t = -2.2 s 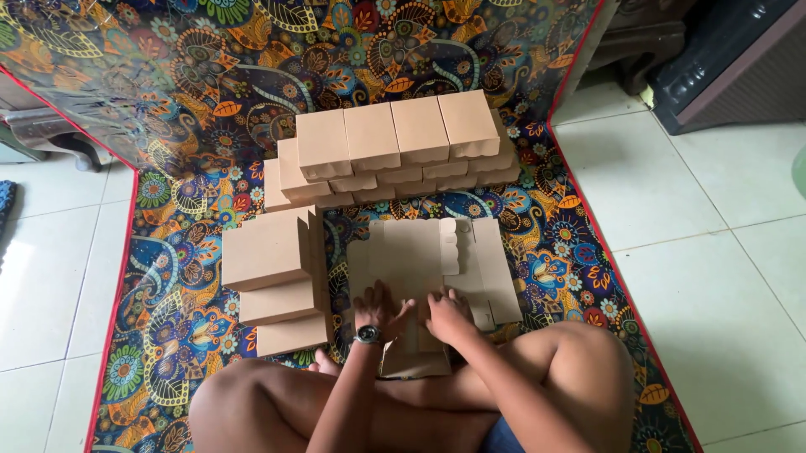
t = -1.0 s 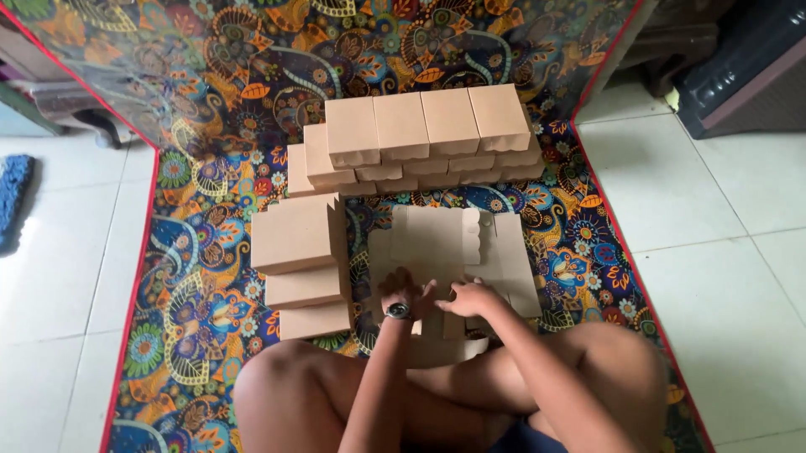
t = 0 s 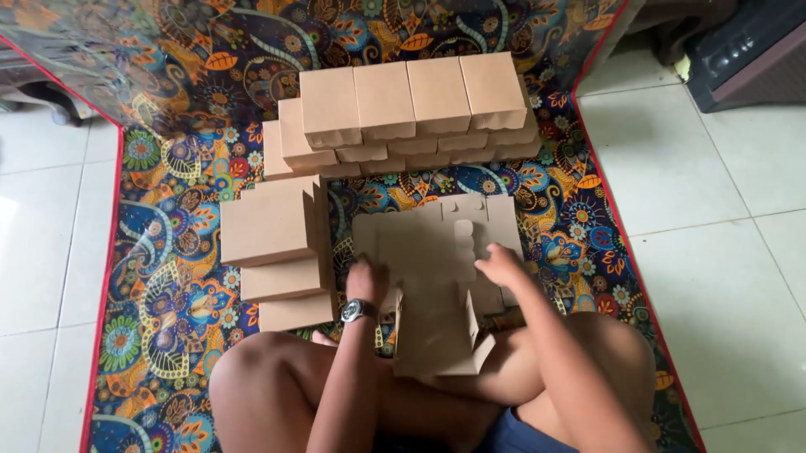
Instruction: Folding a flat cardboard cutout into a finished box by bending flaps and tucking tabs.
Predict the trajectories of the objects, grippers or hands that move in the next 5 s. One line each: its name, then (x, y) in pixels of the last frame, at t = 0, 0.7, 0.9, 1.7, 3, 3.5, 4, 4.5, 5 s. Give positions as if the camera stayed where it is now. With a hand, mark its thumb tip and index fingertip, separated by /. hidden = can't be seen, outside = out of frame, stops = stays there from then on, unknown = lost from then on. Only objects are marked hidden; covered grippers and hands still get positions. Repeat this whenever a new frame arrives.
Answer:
brown cardboard box cutout: (428, 297) (437, 294) (432, 290) (435, 298) (439, 292) (438, 299) (436, 297) (442, 307) (436, 263)
left hand: (388, 267)/(374, 269) (400, 262)/(403, 246) (395, 261)/(397, 237) (398, 262)/(398, 256) (406, 266)/(404, 268) (402, 255)/(382, 248) (406, 251)/(407, 226) (422, 263)/(408, 239) (395, 236)/(380, 198)
right hand: (477, 262)/(488, 255) (462, 265)/(458, 235) (463, 264)/(458, 231) (465, 257)/(459, 251) outside/(604, 436) (489, 220)/(493, 219) (452, 233)/(458, 221) (456, 253)/(455, 225) (473, 212)/(480, 175)

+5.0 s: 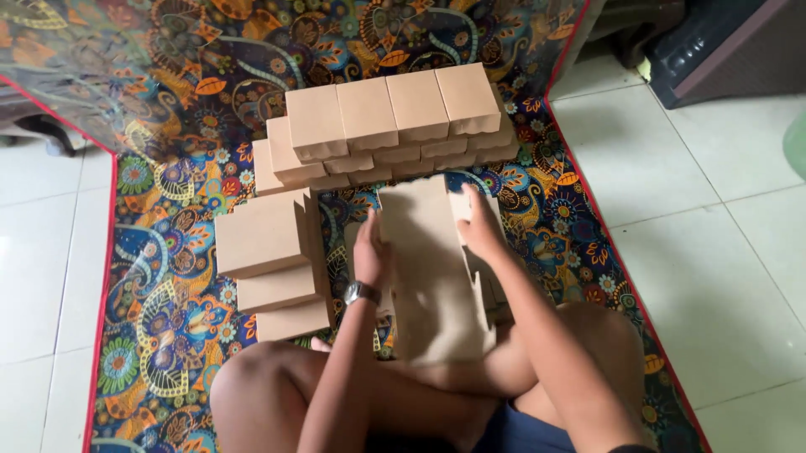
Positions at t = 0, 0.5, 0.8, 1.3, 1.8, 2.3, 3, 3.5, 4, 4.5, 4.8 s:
brown cardboard box cutout: (428, 271) (418, 260) (418, 263) (416, 254) (415, 256) (416, 258) (411, 249) (417, 255) (415, 269) (420, 271) (420, 274)
left hand: (388, 246)/(371, 211) (420, 337)/(418, 306) (412, 335)/(413, 322) (408, 306)/(415, 282) (415, 319)/(410, 282) (396, 282)/(391, 266) (410, 290)/(394, 245) (392, 294)/(393, 249) (416, 285)/(401, 286) (381, 228)/(358, 218) (385, 223)/(375, 213)
right hand: (461, 220)/(466, 184) (462, 325)/(447, 306) (467, 328)/(446, 311) (447, 295)/(430, 283) (449, 324)/(435, 286) (447, 273)/(442, 262) (440, 273)/(422, 238) (456, 288)/(435, 243) (447, 292)/(451, 285) (438, 206)/(456, 197) (442, 205)/(447, 196)

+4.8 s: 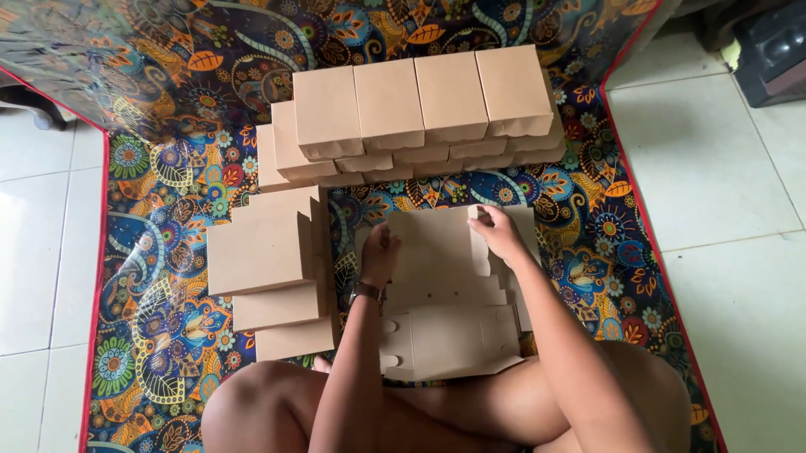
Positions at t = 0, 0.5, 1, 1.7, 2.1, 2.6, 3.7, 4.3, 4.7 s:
brown cardboard box cutout: (438, 296) (443, 332) (445, 316) (452, 322) (450, 325) (456, 333) (457, 330) (460, 317) (459, 329)
left hand: (402, 235)/(390, 221) (411, 287)/(412, 265) (413, 268)/(417, 270) (414, 301)/(421, 287) (421, 309)/(433, 290) (418, 311)/(439, 290) (431, 342)/(435, 318) (438, 357)/(443, 342) (439, 361)/(449, 343)
right hand: (468, 220)/(474, 207) (494, 266)/(479, 254) (467, 263)/(468, 261) (476, 285)/(467, 278) (429, 301)/(430, 278) (459, 283)/(466, 265) (529, 343)/(512, 336) (419, 321)/(430, 299) (482, 303)/(489, 287)

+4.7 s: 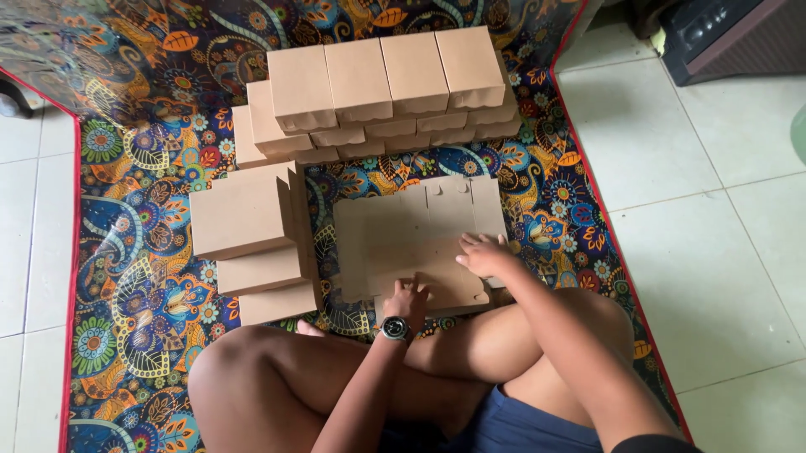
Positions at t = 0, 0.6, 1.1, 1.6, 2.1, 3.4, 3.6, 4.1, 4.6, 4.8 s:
brown cardboard box cutout: (435, 279) (426, 242) (422, 235) (418, 229) (424, 226) stops
left hand: (417, 310)/(426, 295) (386, 226)/(380, 200) (377, 280)/(365, 278) (371, 270)/(370, 268) (400, 273)/(393, 262) (405, 277)/(397, 262) stops
right hand: (454, 250)/(461, 240) (485, 218)/(491, 209) (395, 339)/(398, 305) (401, 301)/(403, 305) (414, 277)/(411, 276) (415, 274)/(415, 265) (416, 271)/(415, 265) (416, 289)/(414, 279) (422, 272)/(420, 269) (419, 273)/(417, 269)

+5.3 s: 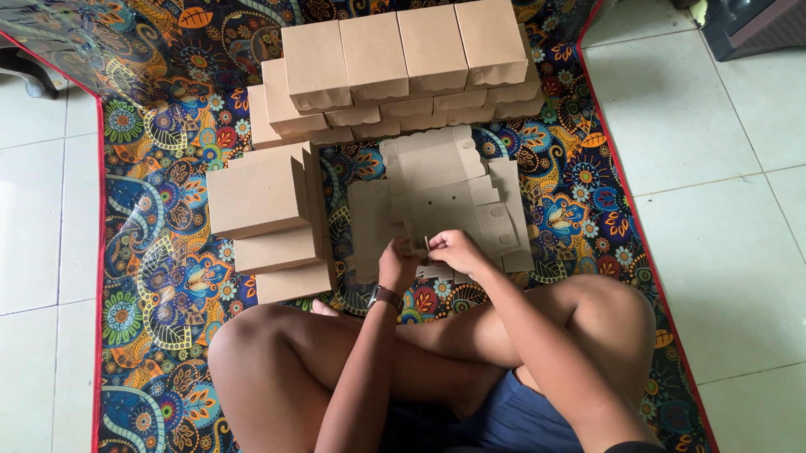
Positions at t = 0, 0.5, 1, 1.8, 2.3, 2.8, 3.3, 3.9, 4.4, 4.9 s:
brown cardboard box cutout: (441, 203) (440, 203) (441, 204) (441, 205) (442, 204) (441, 203) (433, 195) (423, 210) (416, 203) (414, 204)
left hand: (420, 257)/(408, 243) (424, 260)/(409, 243) (421, 258)/(407, 243) (421, 258)/(410, 242) (425, 257)/(416, 246) (431, 241)/(419, 247) (403, 246)/(396, 224) (452, 259)/(449, 251) (435, 256)/(442, 232) (439, 253)/(444, 228)
right hand: (428, 256)/(427, 248) (429, 254)/(426, 246) (430, 259)/(430, 251) (431, 254)/(427, 249) (429, 260)/(424, 246) (439, 256)/(425, 244) (481, 228)/(498, 209) (464, 238)/(469, 234) (452, 250)/(458, 229) (437, 243)/(461, 227)

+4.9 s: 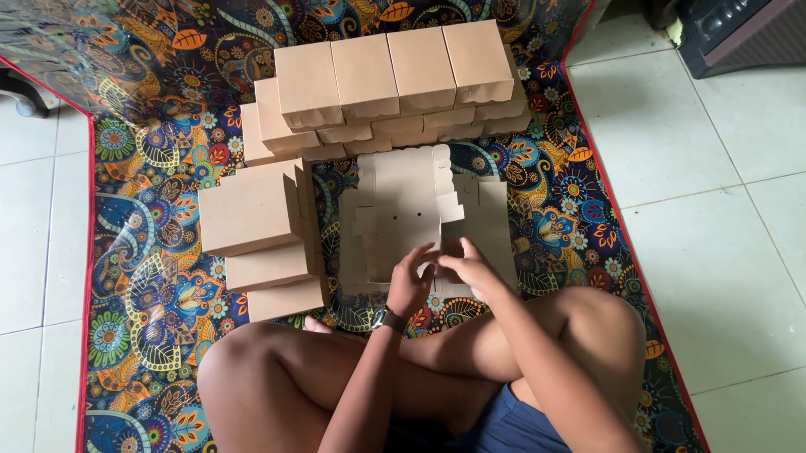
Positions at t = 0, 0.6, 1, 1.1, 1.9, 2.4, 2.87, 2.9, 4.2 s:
brown cardboard box cutout: (407, 220) (428, 231) (467, 235) (467, 236) (453, 235) (464, 227) (443, 231) (442, 232) (433, 228)
left hand: (433, 269)/(437, 244) (413, 262)/(381, 224) (467, 287)/(460, 245) (455, 270)/(447, 248) (417, 252)/(418, 256) (433, 257)/(432, 259) (409, 246)/(412, 248) (409, 246)/(412, 248) (398, 242)/(400, 231)
right hand: (430, 259)/(454, 241) (459, 254)/(475, 227) (468, 217)/(471, 212) (466, 221)/(468, 219) (430, 236)/(433, 241) (426, 199)/(437, 207) (421, 250)/(421, 247) (421, 250)/(420, 248) (434, 245)/(436, 238)

